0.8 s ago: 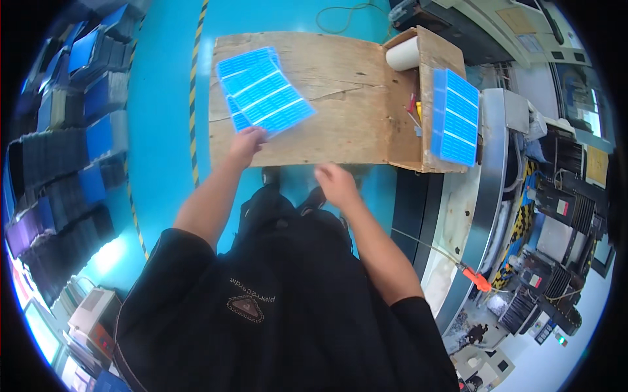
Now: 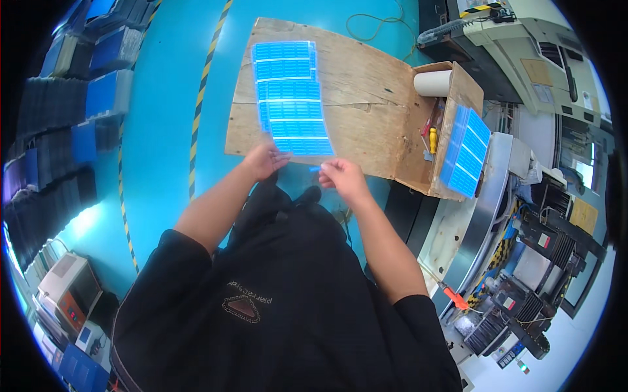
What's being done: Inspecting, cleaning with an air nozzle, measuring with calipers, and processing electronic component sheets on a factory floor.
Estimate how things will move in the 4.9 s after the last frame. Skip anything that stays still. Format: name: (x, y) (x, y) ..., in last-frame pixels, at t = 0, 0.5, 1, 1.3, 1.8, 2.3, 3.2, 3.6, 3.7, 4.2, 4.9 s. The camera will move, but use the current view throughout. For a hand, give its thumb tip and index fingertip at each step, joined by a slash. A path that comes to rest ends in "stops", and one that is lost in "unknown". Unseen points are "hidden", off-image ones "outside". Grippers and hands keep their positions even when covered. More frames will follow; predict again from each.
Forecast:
blue label sheet: (295, 118) (345, 126) (372, 129) (374, 131) (374, 132) (372, 128) (372, 134) (373, 132) (373, 133) (371, 132) (365, 128)
small blue label strip: (316, 170) (340, 172) (348, 176) (350, 176) (351, 175) (347, 173) (350, 171) (352, 174) (351, 175) (349, 174) (348, 165)
left hand: (280, 144)/(283, 142) (314, 138)/(325, 133) (338, 149)/(361, 140) (343, 151)/(365, 147) (345, 169)/(369, 153) (340, 177)/(367, 149) (346, 179)/(368, 153) (348, 179)/(369, 154) (348, 179)/(369, 153) (347, 180)/(368, 154) (344, 168)/(361, 141)
right hand: (323, 164)/(322, 167) (352, 170)/(348, 171) (364, 173)/(360, 173) (364, 175)/(361, 176) (364, 172)/(361, 176) (359, 169)/(355, 175) (359, 168)/(357, 173) (361, 170)/(363, 177) (361, 171)/(364, 177) (361, 172)/(361, 177) (359, 180)/(355, 180)

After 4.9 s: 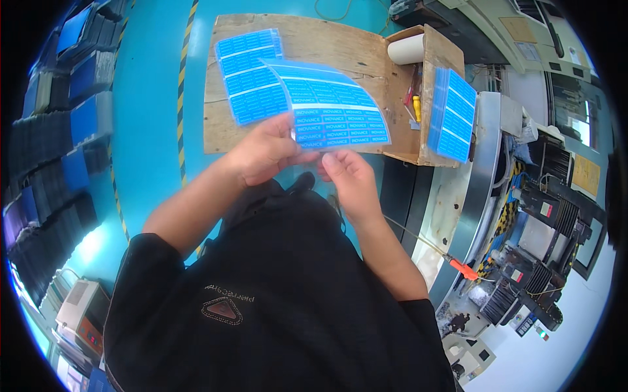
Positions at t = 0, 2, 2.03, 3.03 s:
blue label sheet: (332, 104) (264, 71) stops
left hand: (305, 148)/(322, 117) (234, 155)/(229, 136) (228, 168)/(220, 149) (89, 184)/(90, 180)
right hand: (325, 158)/(323, 159) (317, 207)/(325, 201) (318, 210)/(325, 205) (238, 130)/(259, 112)

